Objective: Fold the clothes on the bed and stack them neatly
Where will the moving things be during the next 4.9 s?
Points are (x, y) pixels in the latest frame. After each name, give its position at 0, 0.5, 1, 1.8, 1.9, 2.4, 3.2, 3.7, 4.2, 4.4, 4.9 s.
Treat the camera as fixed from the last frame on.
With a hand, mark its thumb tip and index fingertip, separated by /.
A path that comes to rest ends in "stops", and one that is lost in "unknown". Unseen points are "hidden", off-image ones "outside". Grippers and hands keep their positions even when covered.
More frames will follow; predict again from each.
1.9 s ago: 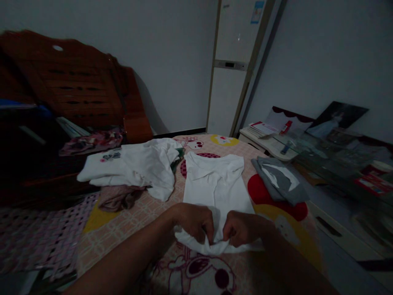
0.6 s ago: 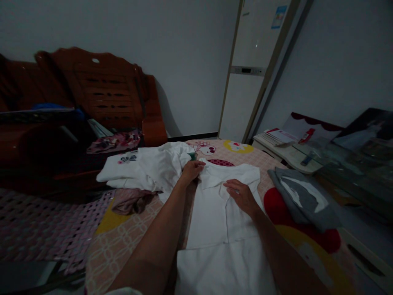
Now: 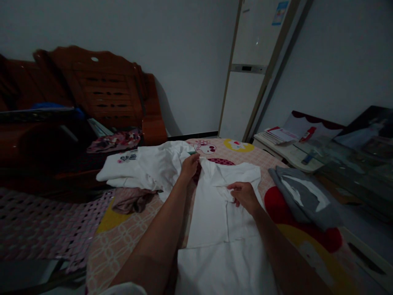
left hand: (198, 163)/(201, 155) (201, 168)/(208, 161) (203, 169)/(203, 159) (199, 168)/(204, 163) (200, 168)/(205, 163) (203, 169)/(206, 161) (231, 192)/(235, 190) (220, 182)/(225, 179) (237, 195)/(240, 190) (244, 198)/(247, 193) (239, 180)/(239, 186)
right hand: (232, 193)/(227, 189) (233, 195)/(229, 192) (227, 191)/(222, 190) (241, 185)/(239, 178) (242, 185)/(239, 178) (241, 184)/(240, 177) (248, 181)/(245, 178) (233, 191)/(234, 187) (255, 182)/(255, 180) (256, 182)/(255, 180) (247, 185)/(245, 181)

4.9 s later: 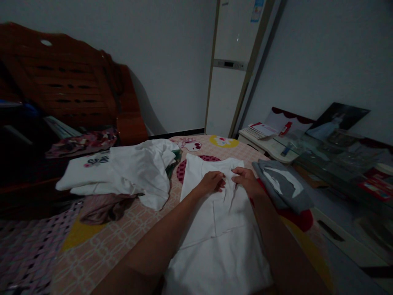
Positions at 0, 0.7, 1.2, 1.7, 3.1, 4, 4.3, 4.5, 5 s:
left hand: (224, 176)/(225, 181) (212, 172)/(212, 172) (202, 171)/(201, 173) (198, 176)/(201, 173) (199, 173)/(201, 171) (199, 172)/(199, 171) (197, 171)/(198, 168) (196, 169)/(199, 165) (205, 177)/(206, 173)
right hand: (232, 180)/(230, 176) (234, 172)/(234, 173) (242, 172)/(241, 170) (239, 160)/(235, 156) (231, 159)/(228, 158) (218, 196)/(218, 194) (214, 197)/(216, 200) (214, 191)/(215, 196) (217, 194)/(216, 195)

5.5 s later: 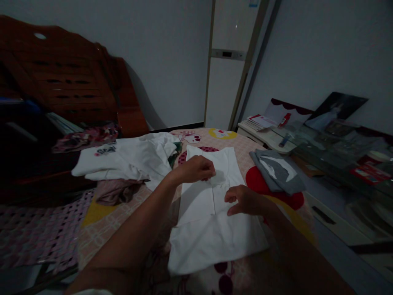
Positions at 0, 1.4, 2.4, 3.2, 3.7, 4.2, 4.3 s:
white T-shirt: (214, 205) (216, 184) (213, 178) (213, 176) stops
left hand: (214, 176)/(211, 179) (206, 163)/(208, 162) (205, 159)/(208, 154) (213, 193)/(215, 177) (214, 195)/(214, 176) (213, 191)/(213, 174) (209, 187)/(210, 173)
right hand: (227, 216)/(228, 205) (227, 162)/(226, 161) (220, 159)/(218, 158) (219, 182)/(218, 172) (214, 186)/(214, 173) stops

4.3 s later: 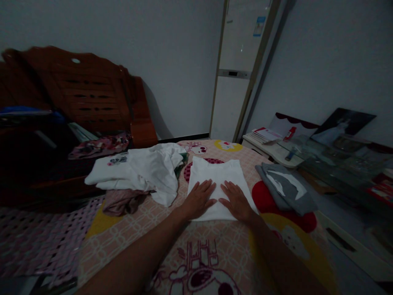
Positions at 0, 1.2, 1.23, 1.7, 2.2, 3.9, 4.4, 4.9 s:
white T-shirt: (219, 187) (217, 189) (217, 190) (217, 189) (217, 189) (218, 191) (220, 187) (221, 198)
left hand: (215, 201)/(216, 185) (192, 168)/(191, 170) (192, 168)/(191, 169) (187, 168)/(186, 169) (196, 169)/(197, 168) (194, 164)/(192, 162) (190, 159)/(192, 160) (188, 174)/(195, 186)
right hand: (220, 199)/(220, 186) (219, 199)/(219, 187) (220, 199)/(219, 187) (221, 199)/(220, 187) (221, 199)/(220, 186) (235, 161)/(237, 160) (244, 165)/(247, 162) (249, 189)/(249, 187)

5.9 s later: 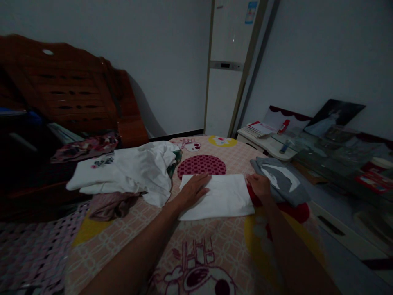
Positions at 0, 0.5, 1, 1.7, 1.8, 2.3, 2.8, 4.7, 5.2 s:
white T-shirt: (216, 195) (216, 196) (218, 195) (217, 195) (217, 196) (216, 196) (217, 196) (216, 194) (250, 178)
left hand: (208, 190)/(212, 179) (211, 192)/(215, 178) (217, 197)/(220, 182) (215, 196)/(217, 181) (212, 195)/(213, 180) (210, 196)/(213, 181) (211, 194)/(213, 180) (190, 180)/(184, 182) (225, 150)/(224, 152)
right hand: (247, 175)/(250, 184) (238, 175)/(241, 179) (240, 176)/(239, 176) (222, 186)/(218, 175) (222, 186)/(220, 175) (228, 184)/(223, 183) (228, 184)/(225, 185) (239, 178)/(241, 177) (282, 178)/(285, 177)

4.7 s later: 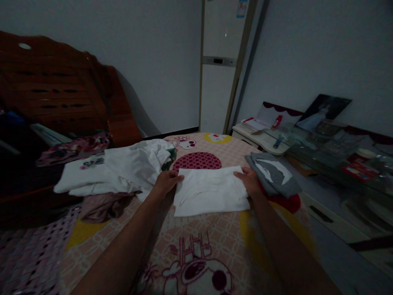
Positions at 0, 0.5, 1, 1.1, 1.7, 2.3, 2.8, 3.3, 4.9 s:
white T-shirt: (211, 190) (244, 173) (281, 168) (281, 168) (274, 172) (275, 175) stops
plain white garment: (138, 166) (138, 166) (138, 166) (138, 166) (138, 166) (138, 166) (142, 168) (145, 167) (196, 177)
left hand: (185, 178)/(179, 180) (219, 147)/(218, 148) (266, 143)/(272, 133) (269, 144)/(274, 134) (233, 168)/(235, 160) (179, 165)/(182, 161) (122, 156)/(117, 151) (129, 149)/(133, 142) (131, 149)/(131, 149)
right hand: (234, 173)/(236, 172) (274, 171)/(277, 171) (308, 181)/(309, 185) (308, 181)/(307, 185) (287, 178)/(292, 168) (213, 179)/(210, 179) (214, 179)/(209, 179) (213, 179)/(209, 179) (243, 163)/(241, 161)

